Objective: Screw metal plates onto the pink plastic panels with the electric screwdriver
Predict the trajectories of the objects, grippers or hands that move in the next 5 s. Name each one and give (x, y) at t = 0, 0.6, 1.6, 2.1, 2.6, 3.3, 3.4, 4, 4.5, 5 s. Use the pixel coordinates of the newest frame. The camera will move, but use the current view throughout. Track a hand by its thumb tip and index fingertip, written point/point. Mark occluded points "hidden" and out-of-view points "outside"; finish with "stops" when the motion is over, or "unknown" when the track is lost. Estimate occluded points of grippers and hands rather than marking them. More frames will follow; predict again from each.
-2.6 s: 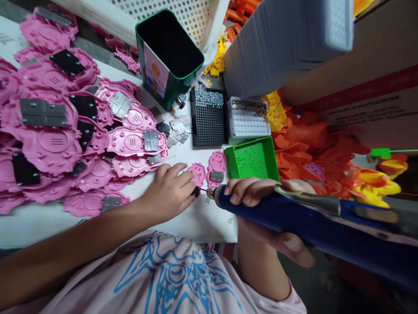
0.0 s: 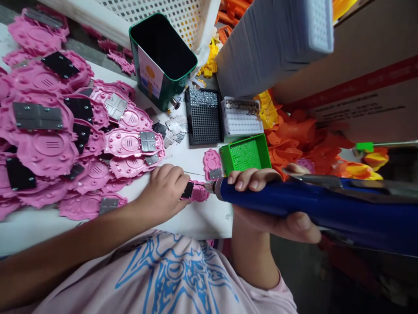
blue electric screwdriver: (313, 206) (302, 217) (292, 222) (343, 84) (312, 48) (327, 48) (330, 89) (319, 211) (311, 220) (307, 221)
pink panel with black plate: (195, 192) (195, 192) (194, 192) (194, 195) (191, 200) stops
left hand: (190, 199)/(186, 183) (188, 199)/(187, 183) (189, 198)/(185, 183) (191, 207)/(192, 179) (184, 192)/(192, 180) stops
right hand: (300, 220)/(297, 173) (282, 230)/(271, 187) (255, 232)/(264, 183) (304, 85)/(312, 59) (288, 38)/(261, 55) (322, 35)/(296, 47) (335, 78)/(327, 54) (293, 227)/(291, 178) (277, 229)/(280, 184) (264, 234)/(273, 184)

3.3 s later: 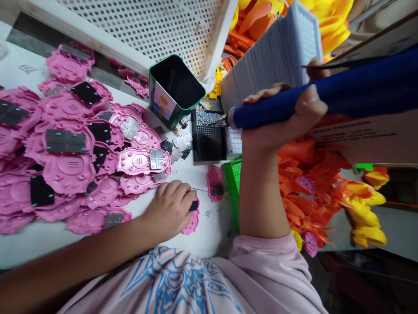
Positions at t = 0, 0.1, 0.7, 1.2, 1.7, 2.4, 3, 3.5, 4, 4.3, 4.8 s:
blue electric screwdriver: (320, 98) (324, 134) (319, 244) (312, 253) (308, 254) (387, 235) (362, 231) (351, 232) (336, 226) (321, 219) (329, 222)
pink panel with black plate: (191, 216) (191, 215) (192, 215) (192, 215) (191, 214) (193, 213) (217, 191) (217, 188) stops
left hand: (190, 209)/(194, 195) (191, 209)/(194, 195) (192, 209)/(194, 193) (191, 208)/(193, 194) (191, 208)/(192, 195) (193, 211)/(198, 195) (221, 190)/(223, 169) (194, 159)/(184, 161) outside outside outside
right hand: (315, 89)/(294, 92) (328, 127)/(320, 104) (296, 257)/(292, 208) (281, 258)/(283, 214) (269, 262)/(276, 214) (323, 222)/(321, 202) (331, 220)/(333, 202) (322, 222)/(333, 202) (311, 214)/(310, 197) (301, 207)/(295, 194) (305, 211)/(302, 194)

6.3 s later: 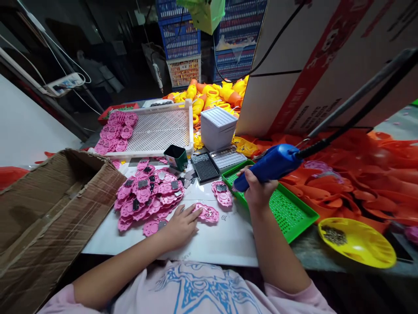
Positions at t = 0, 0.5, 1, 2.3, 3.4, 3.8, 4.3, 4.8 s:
blue electric screwdriver: (268, 167) (268, 167) (270, 166) (276, 163) (269, 166) (264, 166) stops
left hand: (197, 229)/(198, 224) (193, 183)/(189, 182) (196, 177)/(195, 172) (217, 216)/(210, 215) (208, 217)/(211, 218) stops
right hand: (244, 169)/(248, 173) (243, 169)/(249, 171) (244, 169)/(250, 169) (246, 168)/(252, 170) (246, 170)/(248, 169) (246, 170)/(246, 169) (246, 171)/(247, 172) (248, 171)/(252, 165)

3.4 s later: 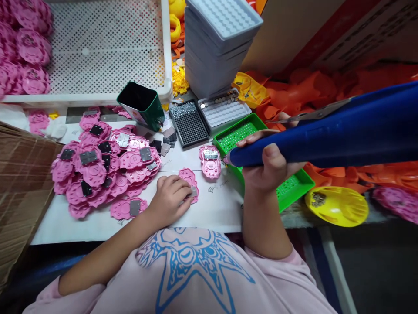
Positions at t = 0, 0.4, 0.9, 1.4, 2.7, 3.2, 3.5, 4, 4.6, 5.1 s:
blue electric screwdriver: (323, 140) (314, 140) (311, 143) (311, 144) (342, 75) (200, 28) (198, 40) (194, 36) (215, 143) (216, 160)
grey metal plate: (192, 192) (192, 191) (192, 191) (192, 191) (188, 191) (185, 191) (186, 191) (186, 191) (183, 188) (183, 188)
left hand: (190, 195)/(192, 195) (191, 194)/(192, 193) (191, 194)/(193, 192) (191, 193)/(193, 192) (187, 194)/(191, 195) (183, 196)/(187, 194) (183, 197)/(187, 194) (184, 196)/(187, 195) (182, 191)/(186, 191) (183, 190)/(186, 191)
right hand: (269, 146)/(263, 138) (270, 147)/(261, 140) (268, 149)/(264, 146) (271, 148)/(280, 134) (263, 102)/(263, 94) (174, 55)/(179, 67) (173, 63)/(180, 68) (170, 64)/(178, 70) (214, 159)/(208, 126) (210, 177)/(209, 143)

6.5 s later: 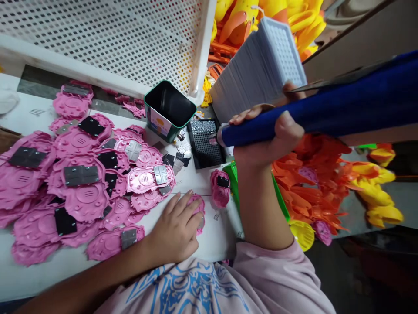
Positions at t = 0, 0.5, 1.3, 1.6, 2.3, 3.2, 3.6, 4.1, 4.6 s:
blue electric screwdriver: (313, 113) (286, 95) (286, 94) (286, 87) (310, 225) (292, 241) (292, 244) (302, 123) (282, 97)
pink plastic panel: (196, 212) (198, 219) (199, 220) (198, 218) (199, 215) (198, 215) (199, 215) (200, 221) (201, 222)
grey metal plate: (200, 223) (202, 222) (203, 222) (202, 219) stops
left hand: (195, 229)/(202, 216) (201, 235)/(198, 216) (196, 229)/(201, 213) (196, 228)/(199, 212) (198, 222)/(204, 216) (199, 226)/(203, 216) (198, 224)/(202, 217) (201, 244)/(203, 220) (200, 238)/(202, 220)
right hand: (283, 113)/(284, 90) (260, 94)/(260, 73) (257, 98)/(255, 75) (252, 96)/(256, 66) (319, 242)/(300, 195) (288, 256)/(281, 210) (275, 261)/(268, 215) (277, 125)/(284, 98) (253, 97)/(254, 81)

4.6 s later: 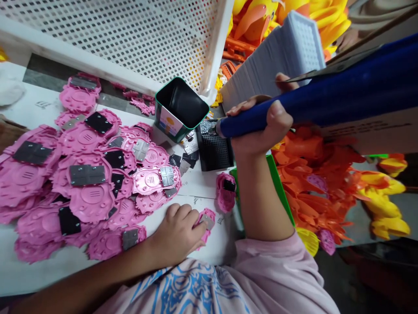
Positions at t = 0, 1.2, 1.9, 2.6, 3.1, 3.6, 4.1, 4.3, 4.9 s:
blue electric screwdriver: (310, 102) (345, 223) (325, 271) (333, 267) (326, 109) (322, 106) (345, 125) (351, 211) (338, 297)
pink plastic panel: (204, 226) (202, 233) (201, 234) stops
left hand: (204, 242)/(206, 223) (200, 230)/(203, 220) stops
right hand: (277, 100)/(277, 82) (376, 243)/(356, 189) (311, 291)/(298, 233) (329, 299)/(314, 228) (317, 100)/(303, 81) (296, 104)/(294, 86) (351, 121)/(348, 93) (402, 229)/(386, 181) outside/(310, 254)

